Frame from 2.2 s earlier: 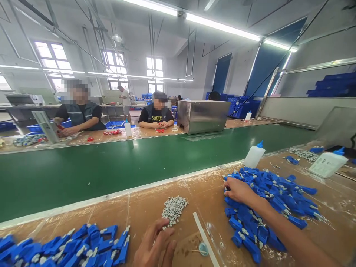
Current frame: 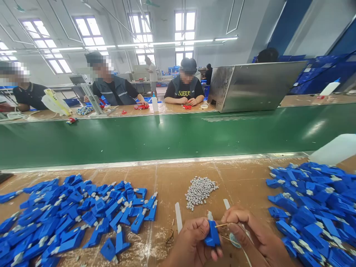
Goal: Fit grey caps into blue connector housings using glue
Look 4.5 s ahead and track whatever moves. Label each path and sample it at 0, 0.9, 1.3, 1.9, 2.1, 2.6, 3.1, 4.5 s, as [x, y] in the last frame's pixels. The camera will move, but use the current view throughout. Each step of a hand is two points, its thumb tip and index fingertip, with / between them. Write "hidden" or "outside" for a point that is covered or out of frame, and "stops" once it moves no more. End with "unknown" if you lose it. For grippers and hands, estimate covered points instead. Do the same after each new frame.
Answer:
blue connector housing: [212, 232] [212, 233] [207, 225] [186, 210] [189, 213] [199, 222] [198, 222] [203, 228]
thin wooden glue stick: [224, 225] [221, 224] outside hidden hidden hidden hidden hidden
left hand: [208, 220]/[216, 233] [209, 220]/[217, 236] [206, 215]/[214, 223] [184, 202]/[190, 204] [186, 204]/[193, 206] [193, 208]/[205, 216] [193, 208]/[205, 216] [201, 217]/[210, 227]
right hand: [232, 224]/[227, 234] [230, 224]/[226, 238] outside/[235, 258] [208, 202]/[209, 208] [207, 201]/[207, 207] [207, 206]/[211, 218] [211, 206]/[211, 217] unknown

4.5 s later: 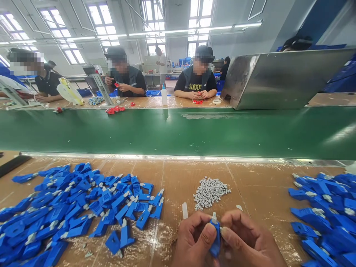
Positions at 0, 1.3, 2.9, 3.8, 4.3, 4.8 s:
blue connector housing: hidden [296, 221] [218, 228] [221, 237] [221, 237] [216, 228]
thin wooden glue stick: hidden hidden outside [229, 224] [234, 233] hidden
left hand: [214, 225]/[222, 235] [221, 226]/[224, 216] [218, 222]/[221, 223] [221, 226]/[225, 232] [220, 226]/[226, 231] [215, 218]/[220, 221]

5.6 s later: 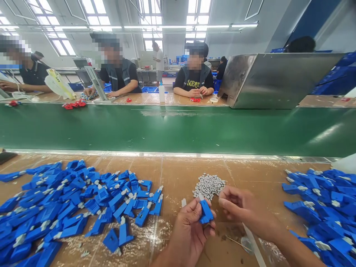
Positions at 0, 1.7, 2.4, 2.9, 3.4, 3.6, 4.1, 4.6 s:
blue connector housing: [205, 211] [215, 222] [219, 230] [198, 206] hidden hidden hidden hidden
blue connector housing: hidden hidden hidden hidden [293, 204] [270, 207] [216, 227] [210, 224]
small grey cap: [220, 198] hidden [226, 225] hidden hidden hidden hidden hidden
left hand: [204, 202]/[209, 204] [212, 213]/[219, 219] [216, 221]/[220, 225] [199, 203]/[197, 208] [176, 189]/[176, 180] [213, 220]/[217, 210] [222, 218]/[220, 229] [217, 215]/[213, 221]

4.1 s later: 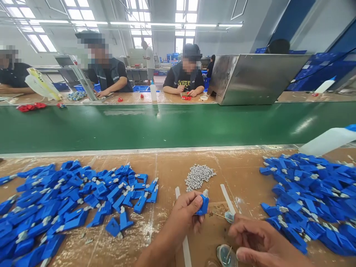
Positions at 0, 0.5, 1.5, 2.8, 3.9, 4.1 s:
thin wooden glue stick: [229, 253] [229, 259] [214, 201] hidden hidden hidden
left hand: [206, 195]/[206, 207] [203, 194]/[201, 202] [206, 199]/[209, 212] [202, 196]/[206, 208] [199, 195]/[203, 206] [198, 195]/[203, 206]
right hand: [231, 242]/[233, 242] [228, 255]/outside [218, 199]/[214, 206] [208, 179]/[206, 185] unknown

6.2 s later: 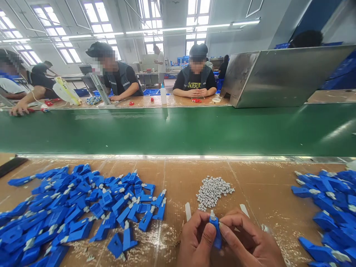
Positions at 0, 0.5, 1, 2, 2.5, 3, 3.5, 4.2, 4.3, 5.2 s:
blue connector housing: [215, 231] [220, 244] [215, 248] hidden hidden hidden hidden hidden hidden hidden
blue connector housing: hidden hidden hidden hidden [289, 180] [269, 224] [211, 220] [214, 224] [217, 225] [228, 240]
thin wooden glue stick: hidden hidden hidden hidden hidden hidden outside outside outside [241, 232]
small grey cap: hidden [226, 235] [214, 237] hidden hidden hidden hidden hidden hidden hidden
left hand: [213, 223]/[217, 229] [219, 235]/[221, 238] [212, 235]/[227, 251] unknown

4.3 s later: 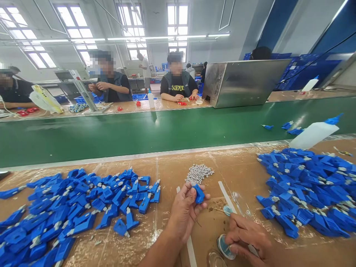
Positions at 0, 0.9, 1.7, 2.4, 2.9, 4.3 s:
blue connector housing: [198, 194] [209, 206] [206, 202] [180, 181] [184, 184] [193, 192]
thin wooden glue stick: [228, 248] [213, 193] [227, 218] hidden hidden hidden
left hand: [199, 187]/[197, 187] [204, 198]/[210, 207] [205, 192]/[209, 199] [180, 177]/[181, 176] [185, 179]/[187, 182] [190, 185]/[195, 190]
right hand: [228, 244]/[230, 256] [219, 190]/[214, 195] [230, 206]/[229, 216] [203, 183]/[200, 187] [202, 184]/[203, 191] [210, 173]/[208, 184]

